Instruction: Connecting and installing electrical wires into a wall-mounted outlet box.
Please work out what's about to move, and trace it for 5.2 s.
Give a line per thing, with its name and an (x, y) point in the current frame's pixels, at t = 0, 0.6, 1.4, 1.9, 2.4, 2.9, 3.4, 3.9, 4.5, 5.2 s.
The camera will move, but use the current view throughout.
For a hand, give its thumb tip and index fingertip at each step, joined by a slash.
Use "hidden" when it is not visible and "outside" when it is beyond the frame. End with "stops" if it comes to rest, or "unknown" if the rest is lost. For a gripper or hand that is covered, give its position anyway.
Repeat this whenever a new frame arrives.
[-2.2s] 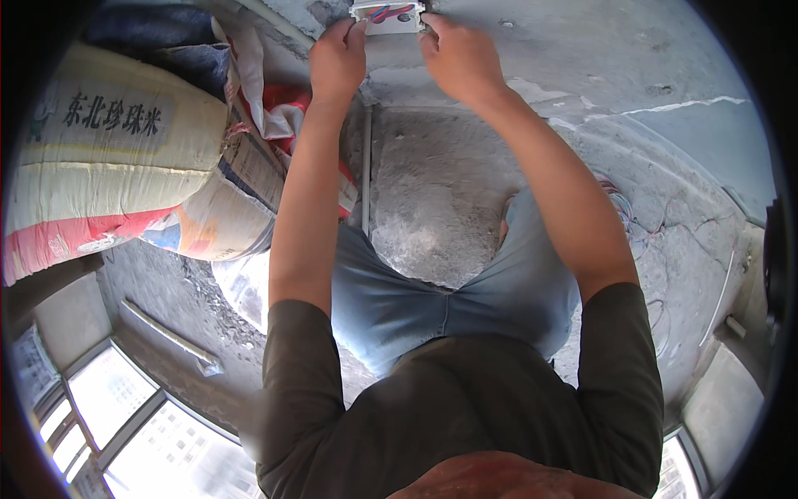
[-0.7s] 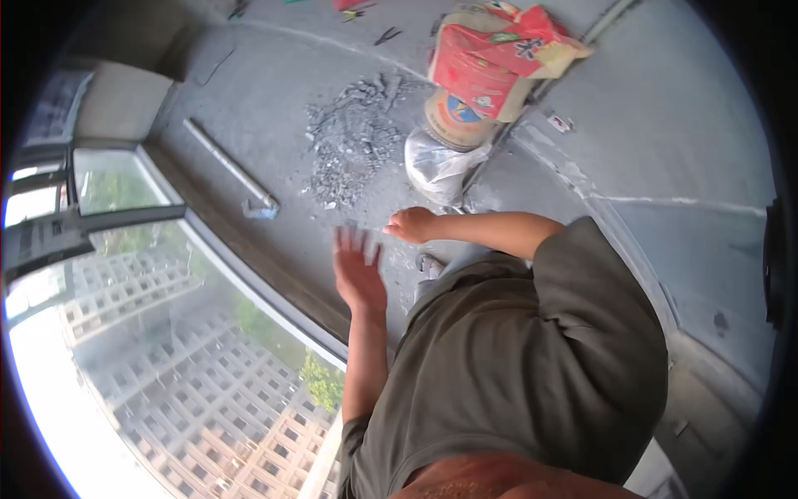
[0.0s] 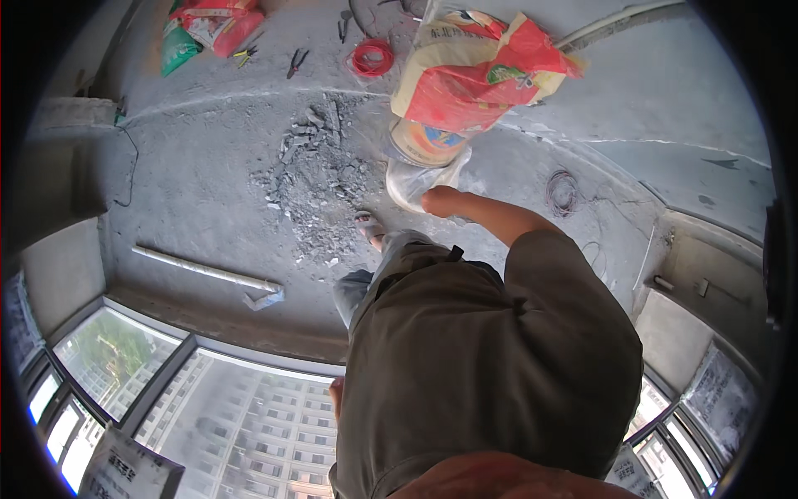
white PVC conduit pipe: hidden (445, 27) (445, 27) (445, 27) (445, 27) (445, 27) (445, 27) (459, 6) outside (492, 2)
red and blue electrical wires: hidden hidden (420, 17) (420, 17) (420, 17) (420, 17) (420, 17) (419, 7) (436, 0) outside
left hand: (345, 360)/(341, 362) (254, 294)/(258, 295) (196, 74)/(198, 79) (229, 2)/(230, 6) outside outside outside outside/(438, 4) outside outside
right hand: (436, 210)/(436, 209) (400, 194)/(402, 191) (342, 79)/(345, 83) (354, 39)/(354, 43) outside outside (431, 32)/(429, 47) (455, 5)/(452, 7) (487, 12)/(487, 15) (501, 16)/(503, 15)

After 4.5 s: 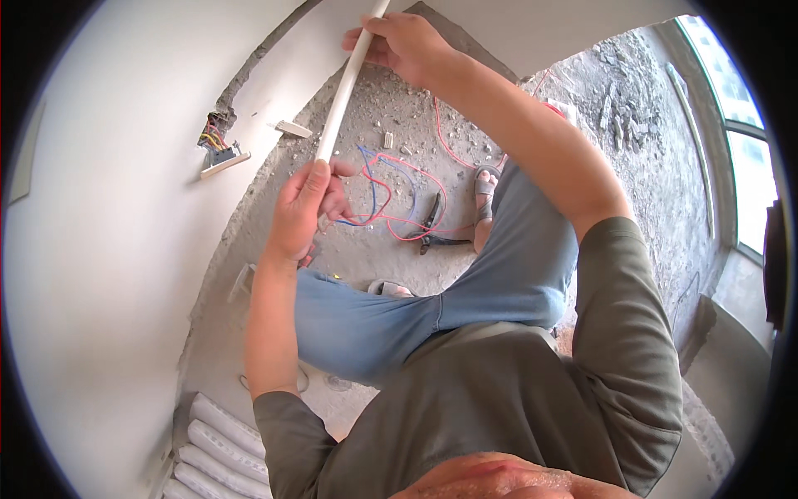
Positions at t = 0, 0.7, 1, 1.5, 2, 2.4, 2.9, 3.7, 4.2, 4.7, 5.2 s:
white PVC conduit pipe: (350, 77) (307, 55) (275, 57) (290, 28) (282, 36) (278, 36) (267, 46) (261, 49) (236, 80) outside outside
red and blue electrical wires: (378, 197) (335, 189) (313, 180) (318, 167) (310, 168) (313, 168) (298, 173) (292, 177) (314, 169) (328, 152) (334, 135)
left hand: (322, 163)/(350, 175) (258, 138)/(276, 136) (234, 123)/(246, 125) (231, 116)/(234, 114) (230, 117)/(225, 121) (226, 107)/(223, 124) (218, 111)/(217, 130) (216, 109)/(215, 131) (243, 85)/(255, 89) (235, 84)/(249, 82) (224, 94)/(243, 86)
right hand: (367, 18)/(360, 25) outside/(318, 7) outside/(320, 6) (311, 3)/(309, 13) (307, 4)/(305, 16) (305, 7)/(307, 20) (298, 13)/(302, 26) (300, 8)/(304, 20) (303, 5)/(308, 19) (308, 2)/(311, 16) (309, 0)/(312, 11)

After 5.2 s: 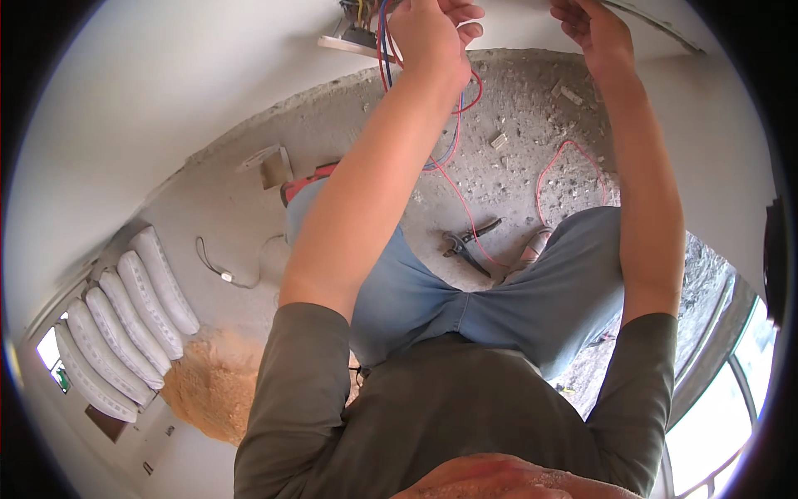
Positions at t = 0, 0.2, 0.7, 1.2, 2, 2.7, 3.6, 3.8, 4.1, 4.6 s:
white PVC conduit pipe: (648, 21) (646, 24) (655, 26) (667, 34) (676, 39) (659, 29) (667, 31) (661, 24) (673, 33) hidden

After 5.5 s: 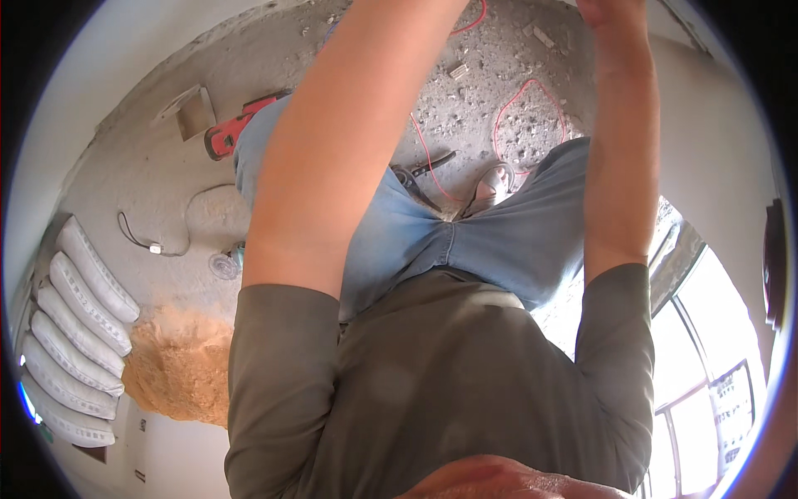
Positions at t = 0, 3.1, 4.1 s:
red and blue electrical wires: (474, 20) (393, 37) (393, 37)
black-handled combination pliers: hidden (543, 271) (605, 208)

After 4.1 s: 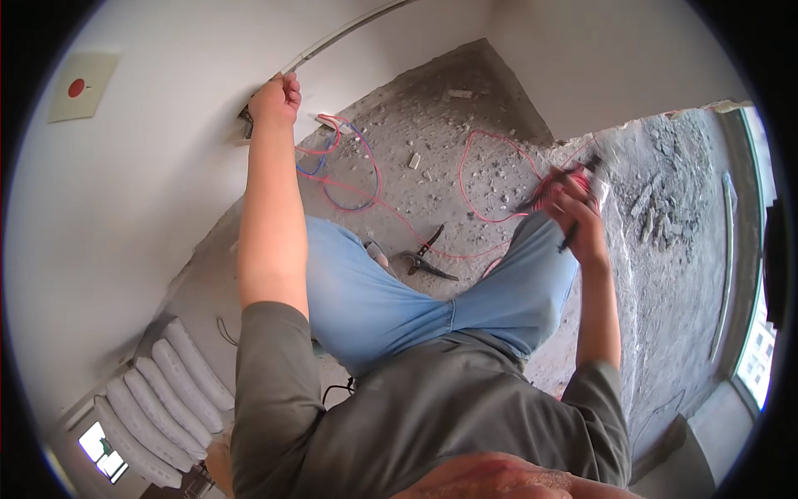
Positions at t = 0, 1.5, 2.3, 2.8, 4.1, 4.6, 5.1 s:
black-handled combination pliers: (567, 191) (349, 71) (344, 76) (334, 106) (348, 99) (351, 82) (351, 80)
right hand: (567, 200)/(556, 172) (353, 88)/(369, 77) (353, 91)/(369, 82) (332, 99)/(319, 100) (337, 91)/(330, 97) (349, 97)/(355, 79) (352, 93)/(364, 80)

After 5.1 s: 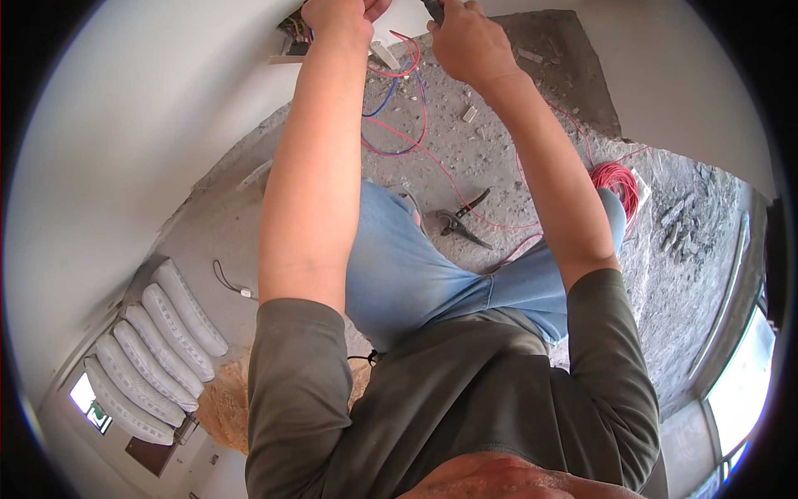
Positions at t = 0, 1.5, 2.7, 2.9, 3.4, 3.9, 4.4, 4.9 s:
red and blue electrical wires: (394, 95) (394, 95) (394, 95) (394, 95) (394, 95) (394, 95) (373, 93) (384, 93)
black-handled combination pliers: (435, 9) (446, 32) (428, 38) (429, 36) (442, 36) (430, 28) (500, 131) (508, 160)
left hand: outside outside outside outside outside outside (312, 11)/(320, 18) (328, 52)/(324, 67)
right hand: (436, 25)/(451, 13) (431, 23)/(404, 25) (413, 9)/(394, 22) (412, 9)/(396, 20) (411, 22)/(417, 39) (411, 21)/(417, 38) (503, 142)/(508, 133) (516, 169)/(510, 162)

